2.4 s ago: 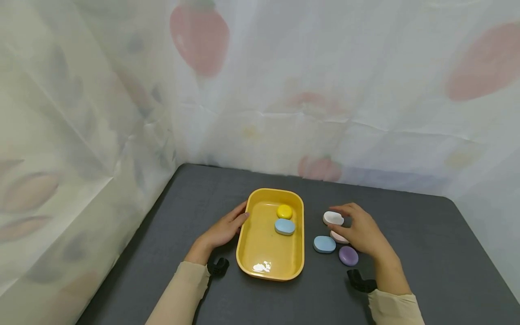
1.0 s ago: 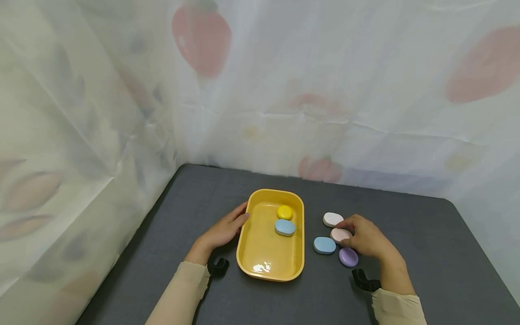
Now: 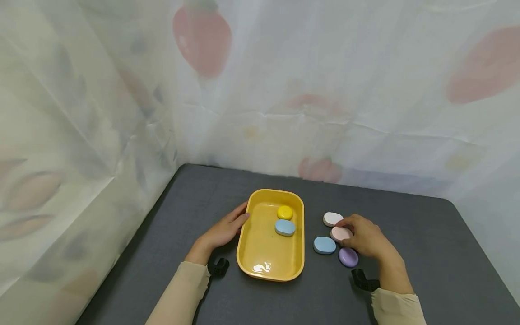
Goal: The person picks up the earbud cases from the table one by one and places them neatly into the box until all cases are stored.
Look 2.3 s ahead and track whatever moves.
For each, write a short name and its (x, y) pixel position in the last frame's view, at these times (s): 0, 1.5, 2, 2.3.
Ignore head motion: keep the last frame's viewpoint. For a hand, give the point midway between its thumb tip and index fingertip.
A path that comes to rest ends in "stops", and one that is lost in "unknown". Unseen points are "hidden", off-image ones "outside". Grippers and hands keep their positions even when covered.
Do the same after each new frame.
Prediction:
pale pink oval earbud case: (341, 235) (335, 225) (331, 222) (328, 222)
right hand: (333, 236) (327, 226) (322, 224) (319, 223)

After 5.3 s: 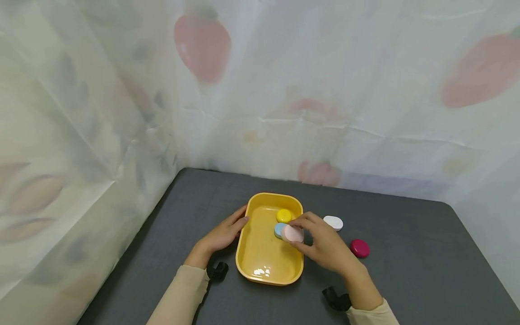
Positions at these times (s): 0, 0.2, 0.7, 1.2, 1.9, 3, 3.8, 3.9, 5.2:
pale pink oval earbud case: (292, 234) (291, 236) (289, 237) (287, 239) (284, 242) (282, 245) stops
right hand: (285, 238) (283, 239) (280, 240) (278, 241) (274, 246) stops

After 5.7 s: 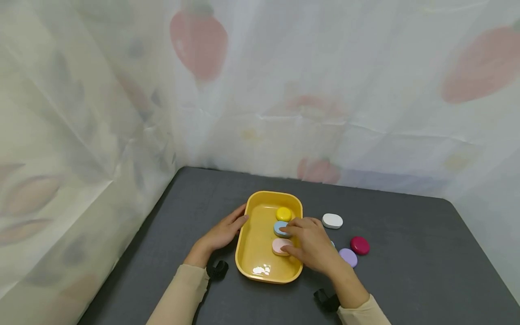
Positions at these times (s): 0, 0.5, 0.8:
right hand: (275, 241) (279, 236) (283, 233)

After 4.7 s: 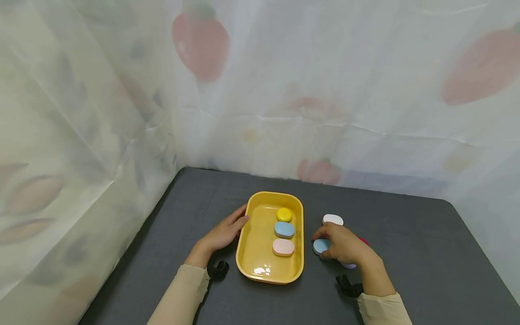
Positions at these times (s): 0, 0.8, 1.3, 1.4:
light blue oval earbud case: (323, 246) (319, 237) (318, 231) (317, 230)
right hand: (311, 252) (306, 237) (305, 230) (304, 229)

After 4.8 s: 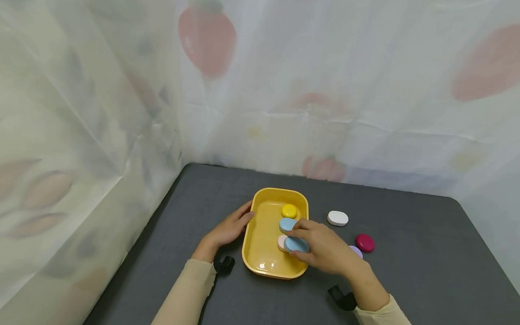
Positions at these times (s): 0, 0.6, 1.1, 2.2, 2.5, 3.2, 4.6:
light blue oval earbud case: (297, 246) (294, 249) (292, 252) (289, 258) (288, 259) stops
right hand: (283, 247) (280, 252) (278, 255) (276, 262) (276, 263) stops

